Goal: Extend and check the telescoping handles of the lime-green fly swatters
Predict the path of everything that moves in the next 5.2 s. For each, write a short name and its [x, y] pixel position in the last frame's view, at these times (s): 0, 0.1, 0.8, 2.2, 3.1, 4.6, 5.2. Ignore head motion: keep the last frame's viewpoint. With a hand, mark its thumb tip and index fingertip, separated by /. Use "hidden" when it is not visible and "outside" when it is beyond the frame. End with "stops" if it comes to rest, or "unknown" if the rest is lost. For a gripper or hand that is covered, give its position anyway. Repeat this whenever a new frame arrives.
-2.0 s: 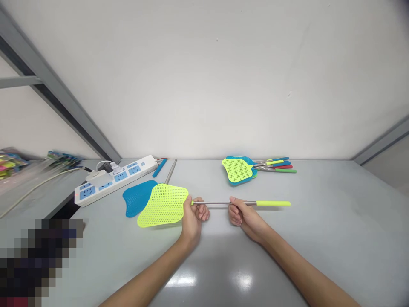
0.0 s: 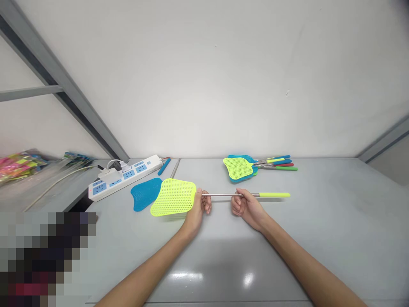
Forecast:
lime-green telescoping fly swatter: [219, 195] [219, 195] [218, 196] [205, 208] [207, 201] [206, 201] [197, 209]
left hand: [203, 189]/[208, 203] [202, 188]/[208, 203] [202, 188]/[208, 200] [221, 198]/[218, 217] [217, 195]/[208, 208] [216, 195]/[210, 211] [226, 203]/[227, 220]
right hand: [238, 188]/[243, 204] [238, 188]/[243, 204] [238, 189]/[240, 206] [225, 202]/[234, 217] unknown

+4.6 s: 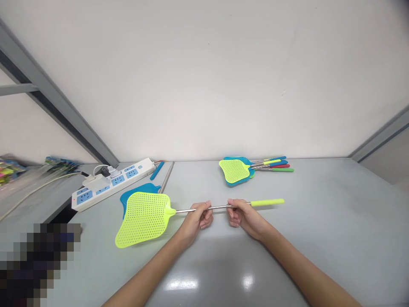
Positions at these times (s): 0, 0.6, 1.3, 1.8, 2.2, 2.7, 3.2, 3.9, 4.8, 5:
lime-green telescoping fly swatter: [201, 209] [192, 218] [190, 214] [189, 209] [190, 211] [189, 213] [182, 222] [179, 222] [177, 214] [176, 211]
left hand: [211, 201]/[206, 220] [222, 210]/[223, 228] [219, 206]/[210, 221] [213, 203]/[201, 216] [214, 202]/[203, 218] [217, 205]/[209, 221] [224, 212]/[223, 226] [223, 211]/[224, 230] [215, 206]/[211, 222] [213, 204]/[207, 219]
right hand: [229, 201]/[235, 217] [221, 211]/[229, 226] [223, 207]/[233, 218] [229, 202]/[238, 213] [228, 203]/[238, 214] [228, 204]/[236, 217] [221, 212]/[227, 227] [222, 212]/[231, 227] [227, 204]/[237, 216] [229, 202]/[240, 213]

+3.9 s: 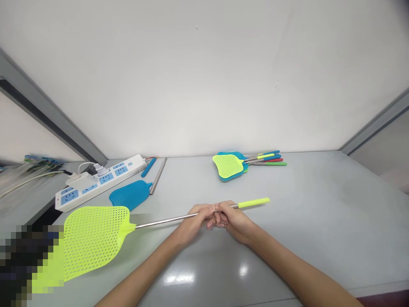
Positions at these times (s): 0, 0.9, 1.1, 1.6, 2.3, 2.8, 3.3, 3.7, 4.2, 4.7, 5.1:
lime-green telescoping fly swatter: [169, 220] [168, 211] [166, 209] [168, 205] [168, 201] [168, 198] [167, 197] [168, 197] [173, 199] [167, 208] [158, 208]
left hand: [215, 207]/[217, 225] [208, 201]/[204, 218] [205, 200]/[199, 215] [201, 197]/[195, 212] [195, 193]/[186, 206] [193, 192]/[182, 203] [190, 191]/[181, 203] [189, 191]/[179, 203] [191, 191]/[180, 205] [201, 195]/[194, 214] [205, 196]/[198, 217]
right hand: [215, 207]/[223, 222] [220, 199]/[229, 211] [221, 197]/[232, 208] [225, 195]/[236, 204] [229, 191]/[239, 200] [231, 189]/[239, 197] [232, 188]/[240, 197] [232, 188]/[240, 198] [231, 188]/[235, 201] [228, 190]/[230, 206] [220, 194]/[220, 214]

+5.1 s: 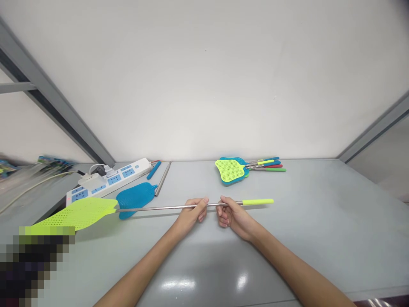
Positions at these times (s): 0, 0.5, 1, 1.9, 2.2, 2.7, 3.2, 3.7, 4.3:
lime-green telescoping fly swatter: [165, 207] [156, 213] [152, 209] [150, 208] [150, 213] [143, 226] [144, 220] [145, 217] [146, 209]
left hand: [209, 198]/[202, 218] [213, 202]/[206, 222] [211, 201]/[197, 218] [202, 199]/[188, 214] [205, 200]/[191, 219] [214, 206]/[207, 229] [217, 202]/[204, 219] [211, 202]/[198, 219] [200, 198]/[185, 214]
right hand: [223, 197]/[222, 215] [217, 204]/[220, 220] [218, 204]/[229, 215] [225, 199]/[235, 210] [225, 198]/[233, 214] [218, 205]/[227, 221] [221, 203]/[232, 214] [225, 200]/[238, 211] [231, 195]/[244, 205]

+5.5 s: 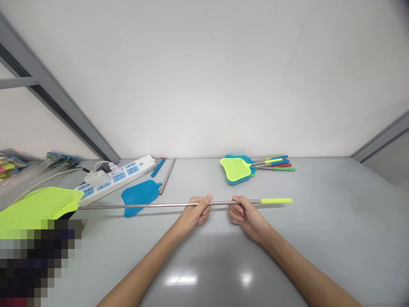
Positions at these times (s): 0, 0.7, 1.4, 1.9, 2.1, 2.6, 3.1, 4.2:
lime-green telescoping fly swatter: [156, 206] [155, 213] [163, 201] [160, 201] [160, 201] [157, 204] [158, 202] [159, 207]
left hand: [212, 196]/[204, 214] [217, 197]/[207, 215] [207, 192]/[195, 206] [203, 192]/[190, 205] [204, 192]/[192, 205] [205, 194]/[192, 206] [201, 191]/[188, 203] [209, 194]/[196, 210]
right hand: [234, 197]/[243, 212] [239, 194]/[249, 209] [243, 189]/[254, 200] [244, 189]/[254, 200] [245, 188]/[255, 200] [246, 186]/[258, 198] [253, 184]/[263, 193] [256, 183]/[261, 190]

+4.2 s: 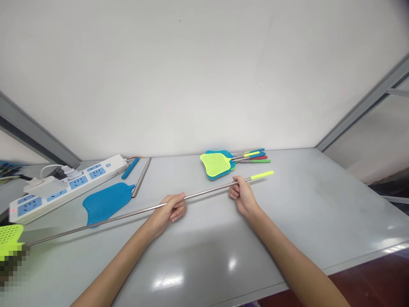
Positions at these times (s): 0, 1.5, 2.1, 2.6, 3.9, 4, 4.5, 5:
lime-green telescoping fly swatter: [128, 215] [127, 216] [145, 219] [159, 205] [204, 200] [202, 204] [196, 212] [198, 215]
left hand: [186, 193]/[172, 212] [181, 195]/[167, 214] [195, 200]/[185, 218] [177, 190]/[173, 207] [182, 197]/[179, 219] [187, 201]/[181, 223] [192, 208]/[186, 230] [194, 209]/[192, 233]
right hand: [234, 178]/[239, 185] [237, 174]/[239, 187] [213, 190]/[207, 202] [226, 180]/[226, 191] [216, 189]/[212, 199] [214, 191]/[209, 200] [207, 198]/[210, 223] [205, 202]/[204, 228]

